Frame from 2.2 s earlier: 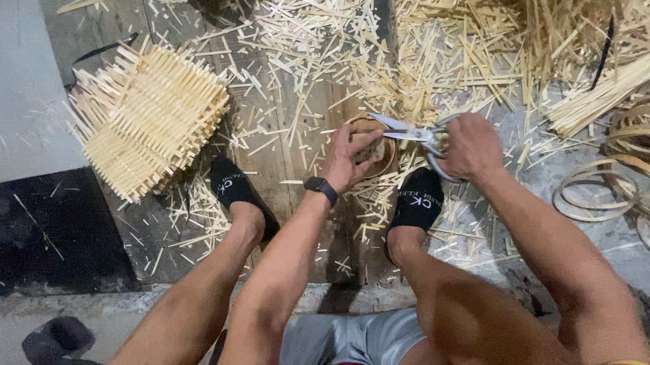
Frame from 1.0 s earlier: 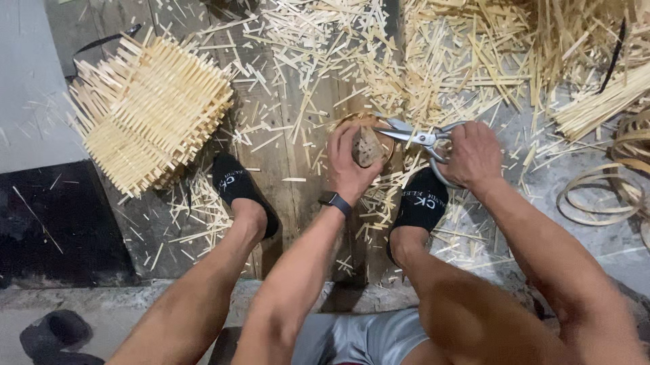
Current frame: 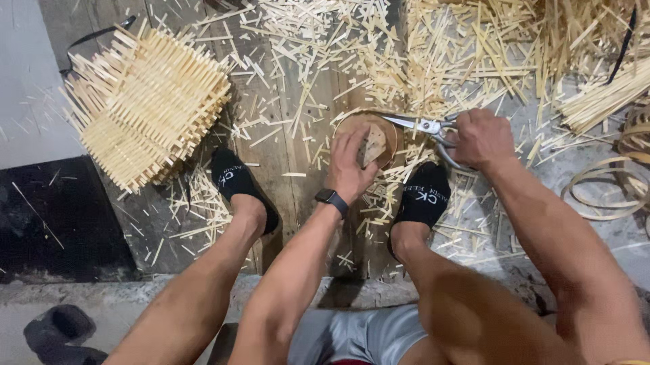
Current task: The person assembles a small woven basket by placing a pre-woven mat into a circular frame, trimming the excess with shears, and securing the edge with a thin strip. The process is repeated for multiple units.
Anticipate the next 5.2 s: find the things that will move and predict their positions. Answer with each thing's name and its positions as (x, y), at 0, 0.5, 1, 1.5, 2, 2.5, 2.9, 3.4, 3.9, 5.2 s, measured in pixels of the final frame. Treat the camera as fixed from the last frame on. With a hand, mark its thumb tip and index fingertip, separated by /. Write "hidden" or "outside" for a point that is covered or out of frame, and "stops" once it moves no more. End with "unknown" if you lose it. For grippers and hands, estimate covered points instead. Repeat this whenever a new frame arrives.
large metal shears: (431, 128) (430, 128) (431, 127) (483, 97) (477, 105) stops
round wooden mold block: (370, 142) (370, 143) (372, 144) (370, 150) (378, 176) hidden hidden hidden hidden hidden
small round woven basket: (367, 140) (367, 139) (368, 140) (375, 133) (382, 155) (375, 147) (380, 150) (379, 146) (385, 158) (391, 130)
left hand: (371, 163)/(365, 124) (360, 163)/(375, 128) (371, 165)/(382, 136) (357, 131)/(358, 120) (373, 158)/(376, 145) (374, 190)/(389, 176) (363, 114)/(370, 130) (366, 106)/(366, 128) (368, 129)/(372, 137) (385, 134)/(362, 121)
right hand: (448, 136)/(462, 123) (451, 138)/(461, 131) (450, 144)/(461, 135) (454, 140)/(476, 125) (396, 155)/(397, 152) (409, 145)/(407, 130) (390, 109)/(393, 127) (388, 105)/(393, 119) (393, 124)/(397, 146) (386, 144)/(395, 124)

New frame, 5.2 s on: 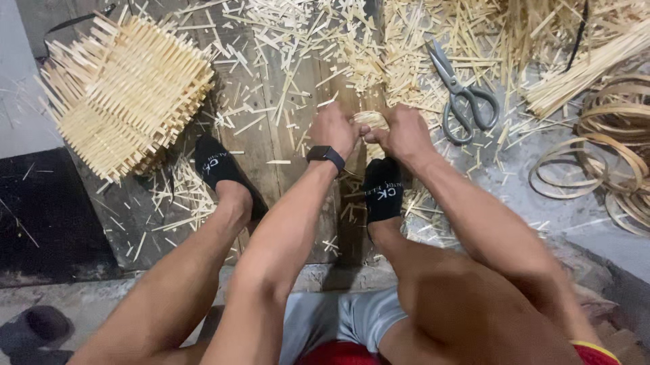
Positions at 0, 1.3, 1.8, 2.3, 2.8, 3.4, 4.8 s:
round wooden mold block: hidden (464, 137) (466, 147) (466, 147) (466, 147) (470, 138) (342, 125)
small round woven basket: (370, 124) (344, 145) (365, 175) (370, 152) (336, 65) outside outside
square woven bamboo mat: (148, 77) (148, 77) (148, 77) (148, 77) (148, 77) (148, 77) (129, 64)
left hand: (365, 127)/(342, 114) (313, 121)/(322, 134) (351, 137)/(352, 137) (339, 152)/(344, 148) (298, 65)/(283, 50) (335, 128)/(340, 127) (121, 79)/(129, 79)
right hand: (366, 136)/(374, 116) (457, 136)/(489, 112) (369, 134)/(372, 138) (393, 120)/(396, 120) (412, 121)/(406, 129) (461, 144)/(492, 120) (386, 136)/(380, 140)

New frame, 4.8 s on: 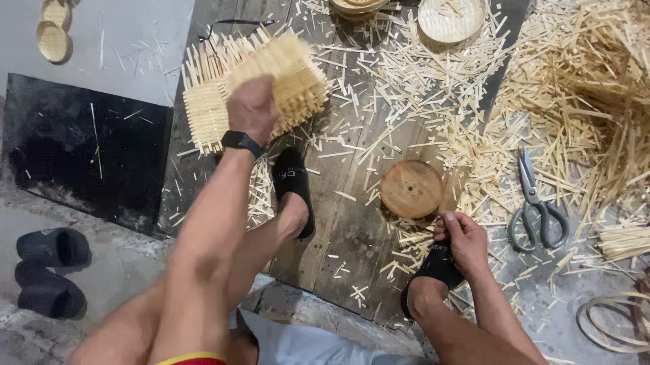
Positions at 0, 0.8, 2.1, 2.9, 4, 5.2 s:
square woven bamboo mat: (278, 77) (412, 186) (419, 182) stops
thin bamboo hoop: (615, 328) (615, 328) (601, 262) (487, 351) (426, 215) (411, 181)
left hand: (267, 85)/(272, 87) (379, 183)/(373, 171) (395, 161)/(395, 144) (458, 169)/(457, 240) (419, 153)/(409, 165) (382, 169)/(380, 161)
right hand: (448, 214)/(440, 215) (433, 197)/(439, 192) (582, 283)/(585, 272) (459, 268)/(467, 245) (475, 187)/(466, 207) (443, 183)/(449, 180)

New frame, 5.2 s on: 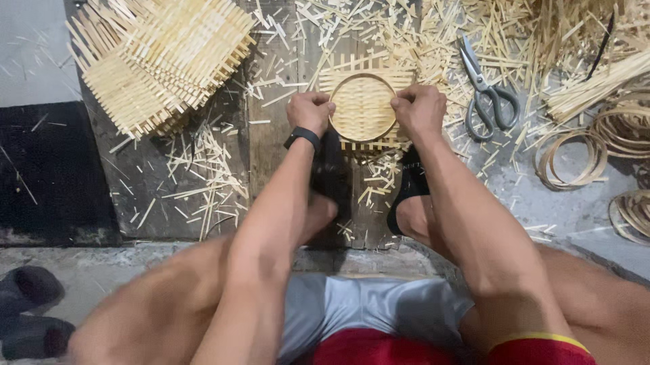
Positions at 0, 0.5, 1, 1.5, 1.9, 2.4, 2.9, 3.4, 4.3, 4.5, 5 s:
square woven bamboo mat: (365, 104) (365, 104) (365, 104) (365, 104) (378, 100) (372, 103) (368, 95) (372, 100) (377, 100) (377, 98) (372, 97)
left hand: (331, 106)/(326, 99) (333, 111)/(325, 103) (366, 80)/(364, 72) (369, 86)/(368, 80) (368, 74)/(366, 74) (366, 71)/(363, 72) (370, 110)/(348, 51) (369, 113)/(364, 64) (370, 127)/(373, 121) (370, 126)/(374, 121) (369, 111)/(377, 98)
right hand: (395, 101)/(400, 96) (397, 105)/(402, 100) (363, 142)/(363, 158) (367, 145)/(363, 157) (368, 141)/(362, 155) (388, 84)/(399, 89) (384, 81)/(382, 62) (381, 84)/(375, 64) (375, 143)/(376, 147) (374, 142)/(380, 149) (385, 150)/(386, 156)

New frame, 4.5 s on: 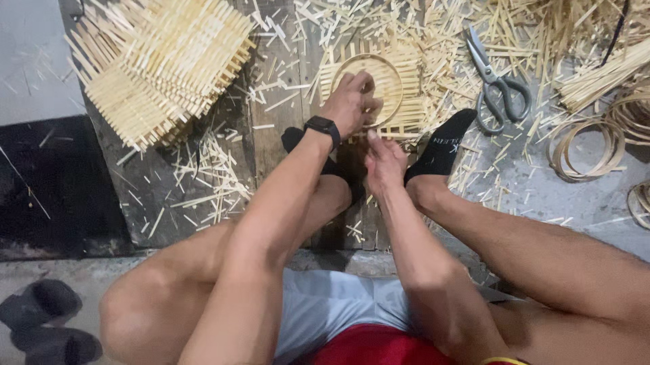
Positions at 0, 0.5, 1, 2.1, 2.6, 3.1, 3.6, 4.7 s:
thin bamboo hoop: (368, 90) (361, 90) (362, 96) (360, 101) (362, 100) (363, 102) (367, 105) (367, 99)
left hand: (368, 118)/(372, 113) (366, 103)/(373, 89) (336, 111)/(331, 109) (328, 102)/(324, 99) (330, 105)/(324, 97) (362, 65)/(361, 66) (363, 66)/(363, 59) (366, 67)/(364, 65)
right hand: (373, 135)/(380, 142) (384, 143)/(386, 149) (391, 99)/(398, 100) (396, 91)/(398, 87) (393, 91)/(398, 85) (391, 94)/(395, 88) (369, 142)/(368, 147) (360, 129)/(357, 144)

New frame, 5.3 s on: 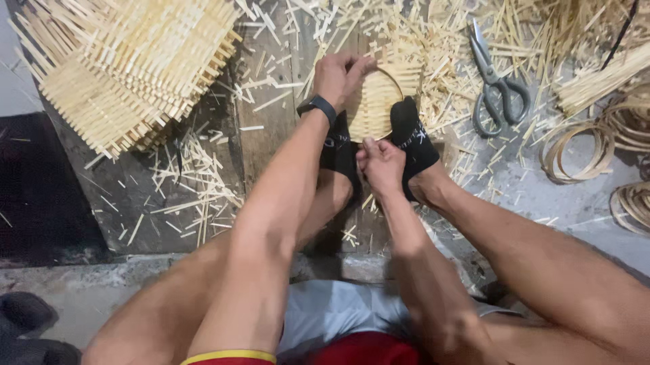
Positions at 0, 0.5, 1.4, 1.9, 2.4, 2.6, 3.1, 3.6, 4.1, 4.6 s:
large metal shears: (492, 81) (492, 81) (492, 81) (492, 81) (500, 85) (493, 94) (496, 110) (464, 123) (467, 115) (454, 100)
round wooden mold block: hidden hidden hidden hidden (393, 101) (392, 105) (394, 97) (388, 98) (400, 104) (410, 106)
square woven bamboo mat: (375, 99) (371, 107) (362, 110) (377, 94) (416, 88) (408, 91) (412, 86) (403, 83) (410, 81) (419, 92)
thin bamboo hoop: (371, 103) (369, 108) (361, 109) (373, 90) (396, 90) (389, 98) (394, 93) (388, 93) (400, 95) (407, 103)
left hand: (370, 60)/(362, 64) (370, 62)/(361, 72) (338, 79)/(337, 85) (353, 79)/(352, 69) (378, 130)/(378, 105) (406, 118)/(392, 71) (401, 125)/(421, 81) (402, 125)/(404, 85) (401, 128)/(400, 84) (402, 132)/(423, 94)
right hand: (366, 136)/(360, 146) (392, 76)/(399, 83) (341, 69)/(357, 73) outside (493, 122)/(521, 99) (488, 131)/(502, 112) (467, 136)/(492, 140) (442, 135)/(443, 148) (458, 132)/(488, 122) (465, 119)/(487, 102)

